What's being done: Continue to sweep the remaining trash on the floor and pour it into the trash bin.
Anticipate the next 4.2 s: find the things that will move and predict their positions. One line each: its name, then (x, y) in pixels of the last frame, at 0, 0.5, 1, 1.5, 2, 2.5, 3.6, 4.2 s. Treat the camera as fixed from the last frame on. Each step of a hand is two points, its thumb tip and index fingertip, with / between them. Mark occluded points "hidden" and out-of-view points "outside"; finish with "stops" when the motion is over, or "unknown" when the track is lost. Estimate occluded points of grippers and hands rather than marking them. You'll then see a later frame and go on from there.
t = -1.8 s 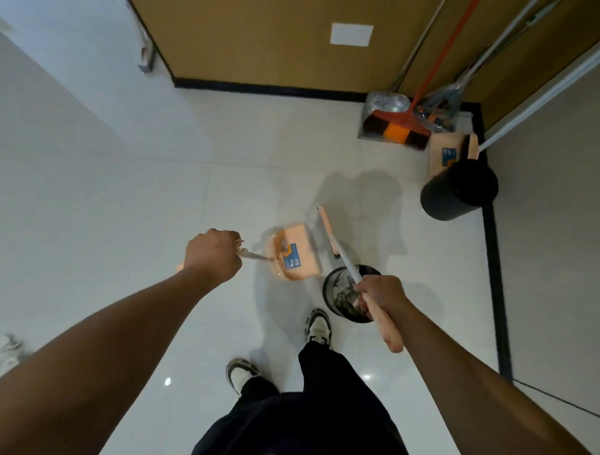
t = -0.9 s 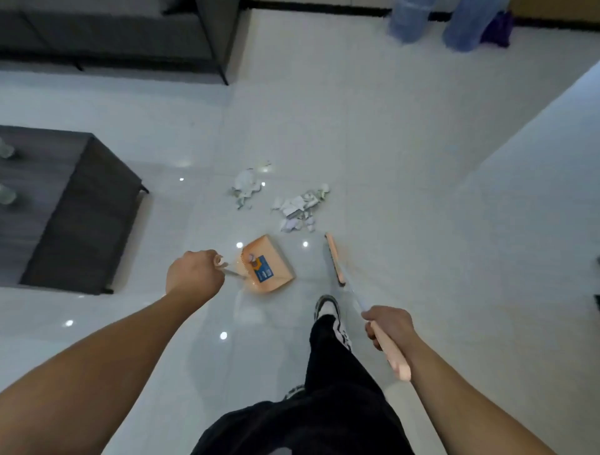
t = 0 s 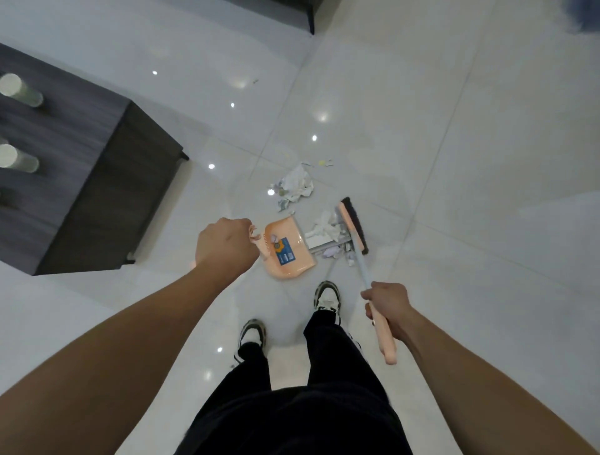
peach long-handled dustpan: (285, 250) (246, 277) (243, 281) (239, 276) (231, 277) (181, 272) (179, 236) (131, 307)
peach broom with grey pole: (358, 249) (299, 274) (315, 296) (301, 266) (275, 262) (284, 225) (231, 239) (196, 284)
paper scraps with small white box: (328, 236) (289, 251) (272, 254) (269, 251) (265, 247) (233, 245) (226, 235) (217, 250)
crumpled white tissue: (295, 184) (295, 184) (295, 184) (295, 184) (295, 184) (240, 202) (201, 240) (133, 310)
left hand: (242, 243)/(244, 243) (207, 266)/(211, 265) (185, 275)/(184, 281) (186, 267)/(185, 269) (176, 270)/(176, 271) (110, 269)/(103, 279) (123, 237)/(119, 240) (78, 301)/(73, 307)
right hand: (363, 301)/(364, 296) (317, 338)/(323, 329) (317, 337)/(321, 341) (317, 319)/(324, 309) (308, 313)/(313, 303) (299, 270)/(303, 265) (263, 264)/(264, 259) (216, 332)/(230, 316)

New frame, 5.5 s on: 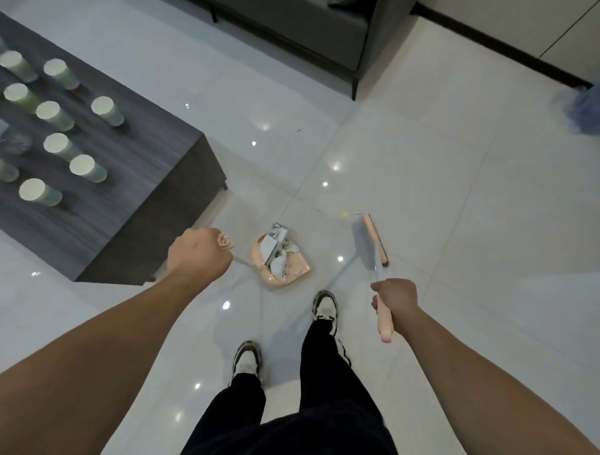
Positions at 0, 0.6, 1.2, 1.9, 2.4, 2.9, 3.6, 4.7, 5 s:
peach long-handled dustpan: (278, 260) (331, 224) (314, 233) (301, 231) (298, 230) (299, 230) (315, 284) (304, 354) (298, 380)
peach broom with grey pole: (377, 257) (373, 243) (375, 241) (358, 248) (354, 218) (352, 207) (332, 204) (316, 272) (291, 298)
paper scraps with small white box: (276, 249) (328, 215) (308, 224) (296, 221) (292, 221) (294, 221) (304, 284) (293, 355) (287, 384)
crumpled white tissue: (279, 265) (326, 236) (312, 241) (300, 240) (297, 239) (299, 240) (320, 284) (310, 348) (305, 371)
left hand: (218, 249)/(214, 258) (283, 207)/(283, 210) (261, 217)/(259, 218) (254, 217)/(250, 219) (244, 222)/(240, 226) (246, 222)/(245, 226) (278, 364)/(281, 365) (271, 413)/(276, 410) outside
right hand: (372, 291)/(380, 291) (403, 291)/(399, 284) (403, 282)/(402, 276) (390, 289)/(392, 280) (362, 262)/(367, 257) (383, 253)/(381, 247) (382, 219)/(379, 224) (374, 267)/(371, 267) (346, 283)/(341, 285)

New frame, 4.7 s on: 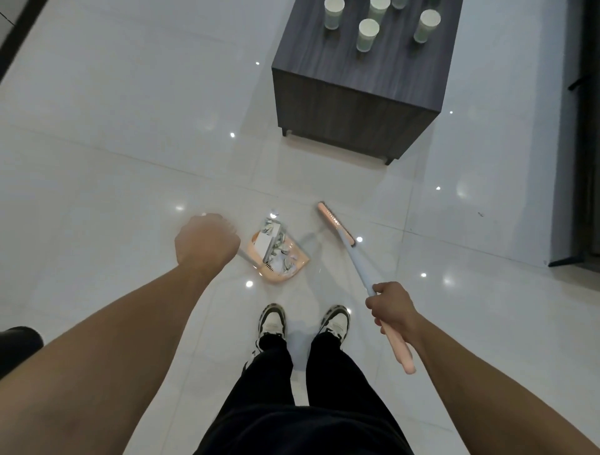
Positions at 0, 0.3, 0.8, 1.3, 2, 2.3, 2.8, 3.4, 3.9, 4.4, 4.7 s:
peach long-handled dustpan: (276, 254) (252, 255) (136, 231) (96, 221) (151, 206) (277, 193) (481, 167) (519, 170) (504, 177) (420, 170) (307, 171)
peach broom with grey pole: (351, 250) (319, 232) (241, 202) (151, 209) (252, 205) (362, 222) (564, 215) (556, 220) (518, 226) (457, 206) (356, 192)
paper scraps with small white box: (272, 244) (247, 246) (127, 222) (88, 213) (148, 196) (277, 181) (483, 159) (522, 161) (508, 167) (420, 159) (302, 159)
crumpled white tissue: (280, 261) (260, 260) (140, 235) (101, 225) (157, 213) (279, 200) (479, 174) (518, 176) (505, 185) (426, 177) (313, 174)
left hand: (222, 236)/(226, 240) (170, 262)/(170, 269) (45, 250)/(43, 256) (33, 221)/(34, 226) (95, 206)/(94, 210) (223, 170)/(220, 174) (433, 136)/(430, 139) (482, 136)/(481, 137) (467, 145)/(468, 147) (365, 163)/(365, 169) (252, 172)/(252, 178)
right hand: (377, 308)/(375, 307) (350, 282)/(345, 279) (258, 246)/(258, 243) (202, 232)/(211, 222) (275, 246)/(281, 235) (371, 270)/(381, 269) (549, 249)/(548, 248) (555, 265)/(549, 265) (542, 279)/(530, 272) (487, 257)/(481, 246) (399, 229)/(396, 222)

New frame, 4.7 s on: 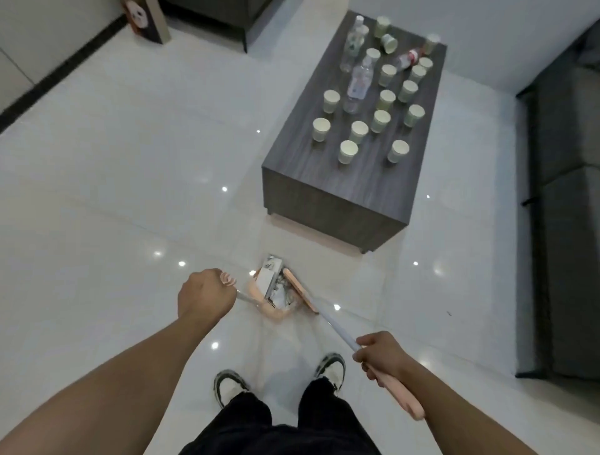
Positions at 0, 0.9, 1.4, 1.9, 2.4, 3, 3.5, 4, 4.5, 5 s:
peach long-handled dustpan: (276, 293) (130, 308) (114, 316) (93, 356) outside outside outside hidden hidden outside
peach broom with grey pole: (322, 313) (189, 210) (155, 261) (128, 299) (15, 335) outside outside outside outside outside
paper scraps with small white box: (273, 280) (118, 306) (101, 316) (79, 356) outside outside hidden outside outside outside
crumpled white tissue: (280, 296) (189, 336) (195, 331) (194, 331) (114, 356) outside outside outside outside outside
left hand: (222, 288)/(220, 295) (64, 372)/(65, 379) (61, 379)/(60, 380) (34, 411)/(36, 411) outside outside unknown
right hand: (358, 364)/(357, 350) (222, 219)/(221, 218) (201, 263)/(205, 264) (184, 281)/(184, 278) (80, 311)/(86, 312) outside outside outside outside outside

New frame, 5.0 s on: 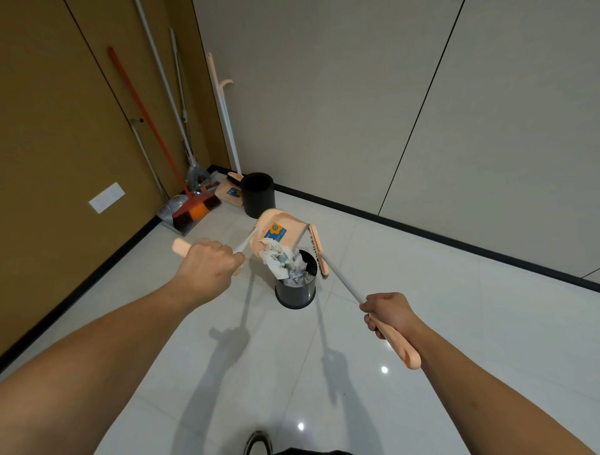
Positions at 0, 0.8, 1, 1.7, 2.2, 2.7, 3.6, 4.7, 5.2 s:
peach long-handled dustpan: (277, 235) (287, 224) (278, 224) (237, 325) (272, 356) (303, 361) outside (382, 294) (437, 218)
peach broom with grey pole: (335, 270) (343, 272) (347, 275) (379, 358) (306, 385) (356, 419) outside (395, 262) (451, 179)
crumpled white tissue: (279, 262) (291, 279) (291, 279) (291, 279) (291, 279) (291, 279) (291, 279) hidden hidden
left hand: (227, 261)/(235, 258) (226, 259)/(236, 255) (214, 263)/(223, 259) (185, 319)/(188, 318) (248, 345)/(252, 336) (285, 324)/(280, 326) (412, 435)/(414, 437) (419, 253)/(395, 242) (467, 167)/(453, 171)
right hand: (363, 312)/(366, 309) (371, 315)/(371, 315) (375, 319)/(374, 320) (389, 383)/(388, 386) (340, 434)/(339, 437) outside outside (428, 219)/(423, 228) (476, 139)/(468, 142)

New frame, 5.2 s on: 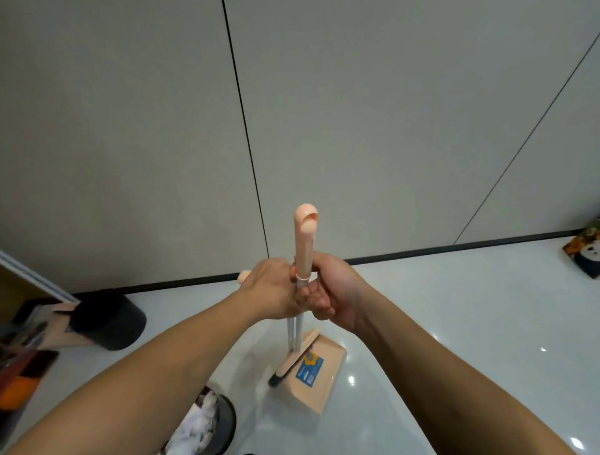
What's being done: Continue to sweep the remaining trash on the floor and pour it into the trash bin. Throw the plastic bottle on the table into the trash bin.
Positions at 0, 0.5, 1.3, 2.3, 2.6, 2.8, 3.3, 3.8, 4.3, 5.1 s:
peach long-handled dustpan: (310, 370) (284, 259) (292, 218) hidden hidden hidden hidden hidden hidden hidden
peach broom with grey pole: (299, 328) (290, 232) (296, 197) hidden hidden hidden hidden hidden hidden hidden
left hand: (313, 293)/(301, 293) (268, 213)/(264, 202) (286, 191)/(286, 188) outside outside outside outside outside outside outside
right hand: (304, 263)/(295, 277) (301, 204)/(299, 202) (316, 162)/(309, 170) outside outside outside outside outside unknown

